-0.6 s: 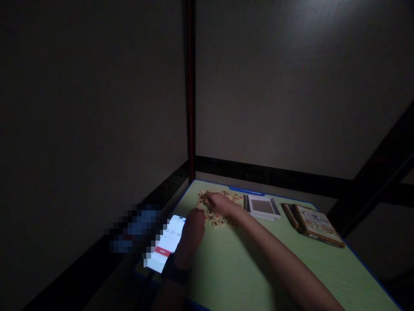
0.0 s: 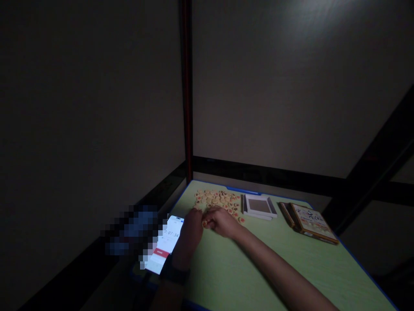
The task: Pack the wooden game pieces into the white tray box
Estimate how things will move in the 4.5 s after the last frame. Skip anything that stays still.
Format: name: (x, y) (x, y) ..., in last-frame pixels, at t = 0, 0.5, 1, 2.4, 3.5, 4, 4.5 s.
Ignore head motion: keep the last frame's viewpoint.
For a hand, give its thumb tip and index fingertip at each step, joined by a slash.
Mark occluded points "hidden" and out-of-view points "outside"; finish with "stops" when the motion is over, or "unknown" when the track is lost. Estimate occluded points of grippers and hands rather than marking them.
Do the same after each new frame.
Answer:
left hand: (197, 219)/(202, 220) (192, 219)/(200, 217) (192, 210)/(197, 210) (191, 210)/(196, 211) (198, 208)/(198, 209) (200, 209)/(199, 210) (201, 209)/(200, 211)
right hand: (210, 225)/(203, 229) (206, 200)/(204, 202) (206, 202)/(200, 200) (226, 195)/(222, 192) (236, 202)/(239, 198) (233, 195)/(231, 194) (231, 194)/(225, 192)

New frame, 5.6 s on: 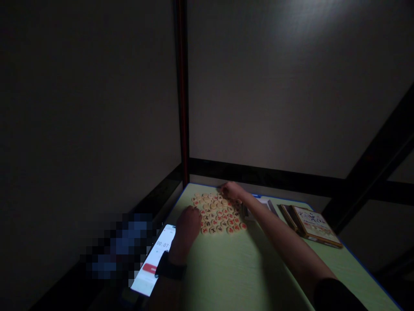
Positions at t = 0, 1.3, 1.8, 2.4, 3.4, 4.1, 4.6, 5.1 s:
left hand: (199, 215)/(198, 218) (199, 215)/(198, 217) (197, 216)/(197, 218) (187, 216)/(191, 216) (190, 217)/(195, 217) (191, 214)/(195, 215) stops

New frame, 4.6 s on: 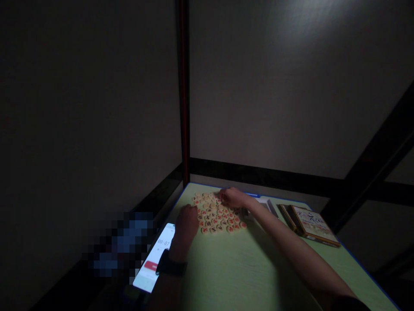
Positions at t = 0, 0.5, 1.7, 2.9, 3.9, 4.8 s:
round wooden game piece: hidden (223, 205) (206, 208) (197, 229) hidden hidden
left hand: (193, 213)/(196, 214) (194, 213)/(197, 214) (205, 213)/(206, 211) (186, 213)/(189, 213) (193, 216)/(196, 216) (189, 219)/(193, 218)
right hand: (227, 201)/(220, 199) (226, 206)/(220, 208) unknown

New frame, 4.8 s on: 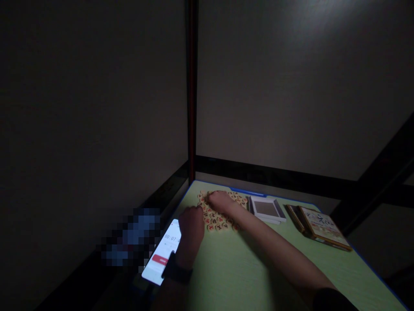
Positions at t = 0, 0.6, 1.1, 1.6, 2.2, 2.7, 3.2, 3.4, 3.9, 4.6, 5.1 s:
left hand: (195, 216)/(199, 216) (197, 217)/(200, 216) (196, 216)/(200, 216) (197, 216)/(200, 215) (195, 216)/(200, 217) (196, 215)/(199, 217) (196, 215)/(200, 217) (196, 215)/(200, 217) (196, 215)/(200, 216) (198, 214)/(201, 217) (220, 232)/(215, 225)
right hand: (211, 202)/(209, 204) (219, 201)/(212, 203) (217, 202)/(214, 200) (221, 201)/(215, 202) (228, 200)/(223, 201) (226, 200)/(221, 202) (227, 205)/(224, 206) (226, 205)/(222, 205) (227, 203)/(221, 202) (229, 204)/(223, 206) (232, 202)/(229, 203)

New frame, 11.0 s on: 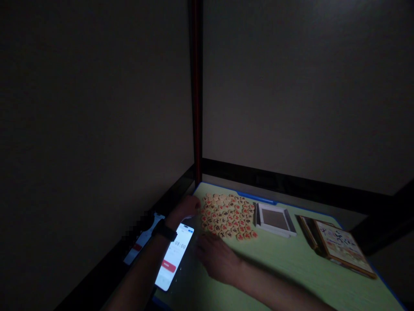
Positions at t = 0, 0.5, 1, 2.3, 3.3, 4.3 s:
left hand: (194, 212)/(199, 210) (199, 211)/(201, 210) (212, 199)/(215, 197) (219, 190)/(221, 189) (220, 195)/(223, 197) unknown
right hand: (204, 260)/(196, 255) (208, 237)/(201, 236) (222, 198)/(215, 198) (233, 193)/(226, 195) (232, 200)/(227, 201) (235, 199)/(229, 201)

